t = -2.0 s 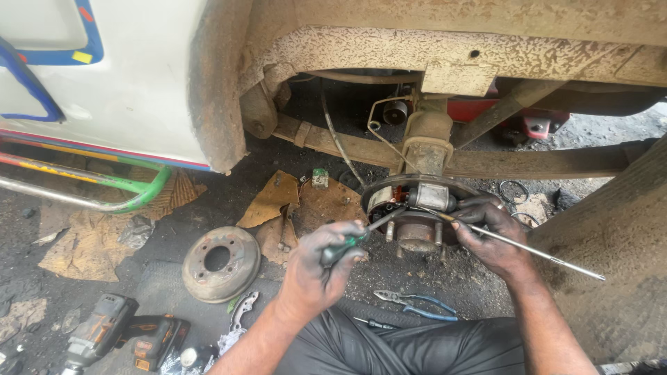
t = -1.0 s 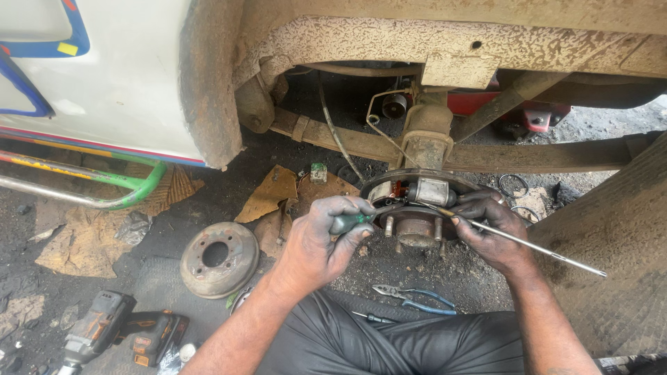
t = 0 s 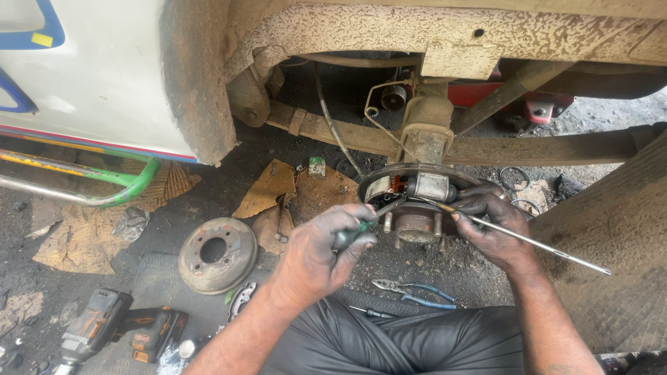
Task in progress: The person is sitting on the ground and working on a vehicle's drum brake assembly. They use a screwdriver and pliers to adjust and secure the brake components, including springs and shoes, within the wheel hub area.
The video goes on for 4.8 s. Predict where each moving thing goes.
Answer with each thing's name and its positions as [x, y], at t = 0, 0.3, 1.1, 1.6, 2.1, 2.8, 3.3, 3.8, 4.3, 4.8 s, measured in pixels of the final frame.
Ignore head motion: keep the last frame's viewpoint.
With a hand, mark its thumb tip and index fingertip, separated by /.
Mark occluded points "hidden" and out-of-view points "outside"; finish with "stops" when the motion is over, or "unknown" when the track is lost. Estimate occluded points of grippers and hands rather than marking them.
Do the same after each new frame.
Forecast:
green-handled screwdriver: [364, 224] [370, 255] [363, 243] [365, 227] [358, 228] [358, 236] [373, 249] [362, 218] [366, 252] [363, 224]
left hand: [371, 243]/[352, 222] [379, 279]/[360, 272] [373, 269]/[353, 255] [371, 245]/[352, 228] [363, 245]/[344, 227] [361, 259]/[342, 241] [374, 276]/[365, 273] [366, 236]/[347, 211] [375, 280]/[357, 273] [369, 239]/[351, 222]

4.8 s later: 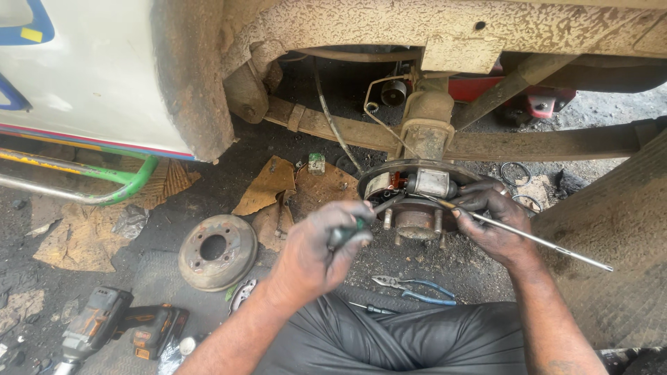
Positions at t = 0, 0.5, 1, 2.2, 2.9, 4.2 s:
green-handled screwdriver: [362, 222] [359, 235] [381, 248] [357, 227] [355, 239] [364, 222]
left hand: [368, 238]/[350, 221] [364, 259]/[343, 242] [376, 294]/[375, 291] [366, 249]/[346, 225] [370, 263]/[347, 243] [378, 242]/[359, 222]

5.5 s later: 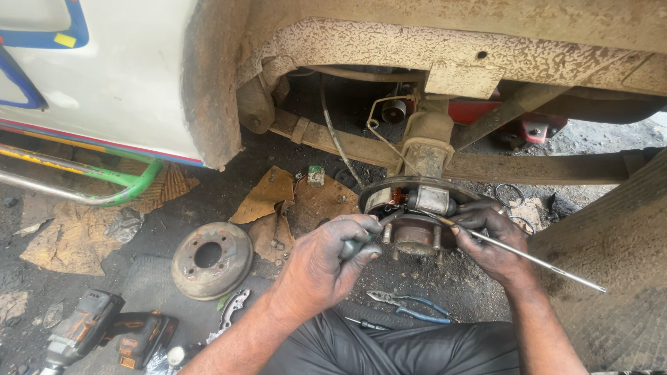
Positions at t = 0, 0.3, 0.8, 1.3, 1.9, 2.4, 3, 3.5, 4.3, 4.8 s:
green-handled screwdriver: [367, 233] [375, 258] [353, 260] [371, 247] [366, 249] [372, 266] [203, 340] hidden hidden hidden
long thin metal rod tool: [509, 248] [510, 247] [509, 248] [509, 250] [509, 250] [508, 252] [485, 232] [451, 234] [530, 315] [379, 314]
left hand: [377, 254]/[357, 233] [371, 285]/[376, 281] [361, 286]/[338, 270] [379, 270]/[360, 250] [374, 275]/[354, 252] [375, 303]/[358, 300] [216, 349]/[203, 332] outside [211, 360]/[215, 355] [209, 339]/[206, 337]
right hand: [455, 230]/[464, 226] [455, 229]/[465, 225] [456, 229]/[466, 226] [455, 231]/[465, 227] [454, 231]/[465, 227] [455, 230]/[466, 228] [444, 231]/[465, 214] [438, 227]/[449, 221] [478, 294]/[485, 293] [383, 306]/[370, 295]

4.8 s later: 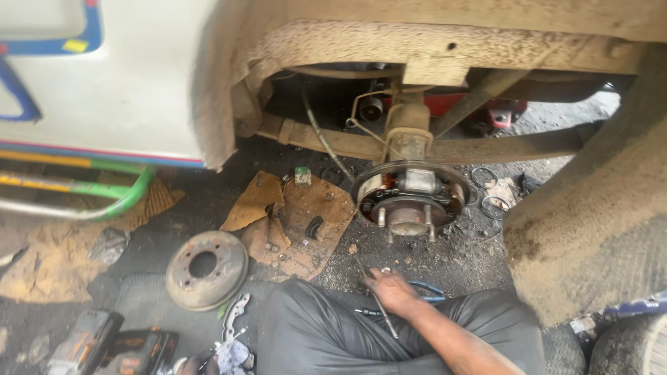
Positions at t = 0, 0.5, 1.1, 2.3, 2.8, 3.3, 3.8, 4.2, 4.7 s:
silver brake return spring: hidden [309, 320] [388, 313] [420, 297] [419, 297] [416, 241] [397, 203] stops
left hand: [213, 343]/[210, 342] [286, 332]/[284, 323] [369, 321]/[372, 312] [379, 308]/[377, 289] [379, 302]/[378, 293] [361, 274]/[359, 263] [361, 289]/[361, 281] [357, 256]/[358, 248] [376, 205]/[372, 197]
right hand: [380, 288]/[366, 281] [369, 285]/[362, 285] [420, 310]/[403, 298] [464, 320]/[453, 288] [460, 318]/[451, 292] [444, 260]/[446, 247] [415, 213]/[421, 203] [423, 209]/[429, 199] [420, 209]/[424, 200]

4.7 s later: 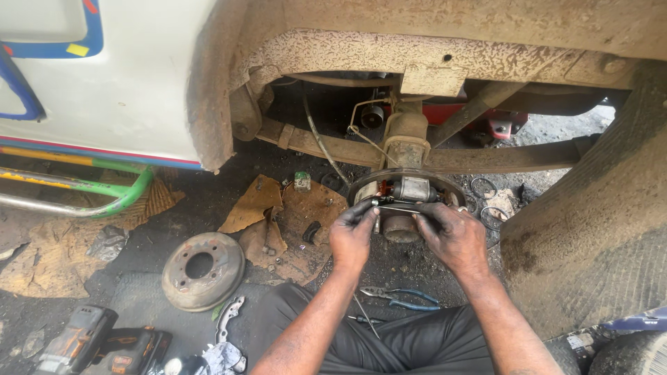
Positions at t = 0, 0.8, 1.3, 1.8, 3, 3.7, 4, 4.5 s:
silver brake return spring: [398, 208] [399, 207] [398, 215] [365, 200] [392, 204] [398, 202] [404, 202] [409, 202]
left hand: [375, 212]/[371, 203] [371, 208]/[370, 202] [369, 214]/[362, 214] [346, 209]/[340, 208] [368, 207]/[362, 206] [368, 207]/[365, 210] [372, 205]/[367, 204] [381, 207]/[378, 204]
right hand: [418, 217]/[422, 208] [424, 219]/[425, 204] [418, 225]/[420, 209] [436, 236]/[441, 224] [431, 223]/[429, 208] [433, 216]/[430, 206] [431, 219]/[430, 207] [442, 215]/[440, 209]

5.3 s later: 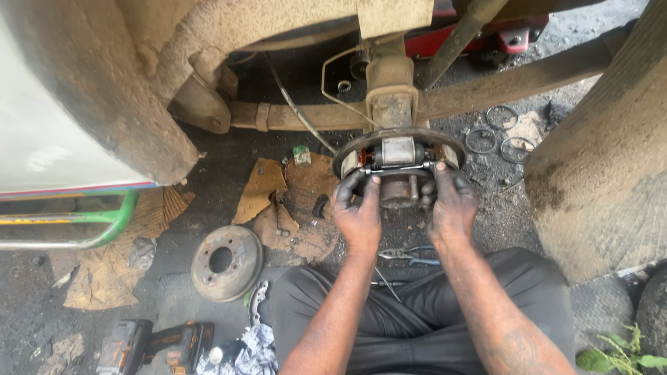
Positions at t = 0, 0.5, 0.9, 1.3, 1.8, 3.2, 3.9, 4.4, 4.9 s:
left hand: [374, 181]/[364, 177] [365, 177]/[363, 182] [364, 173]/[364, 178] [369, 169]/[367, 176] [368, 170]/[368, 173] [388, 186]/[368, 177] [368, 175]/[362, 172] [361, 172]/[358, 169] [360, 172]/[358, 168]
right hand: [438, 167]/[434, 174] [434, 170]/[432, 172] [436, 166]/[436, 169] [441, 166]/[440, 174] [431, 166]/[444, 153] [435, 167]/[444, 144] [420, 157]/[431, 140] [422, 176]/[429, 161] [419, 172]/[428, 158]

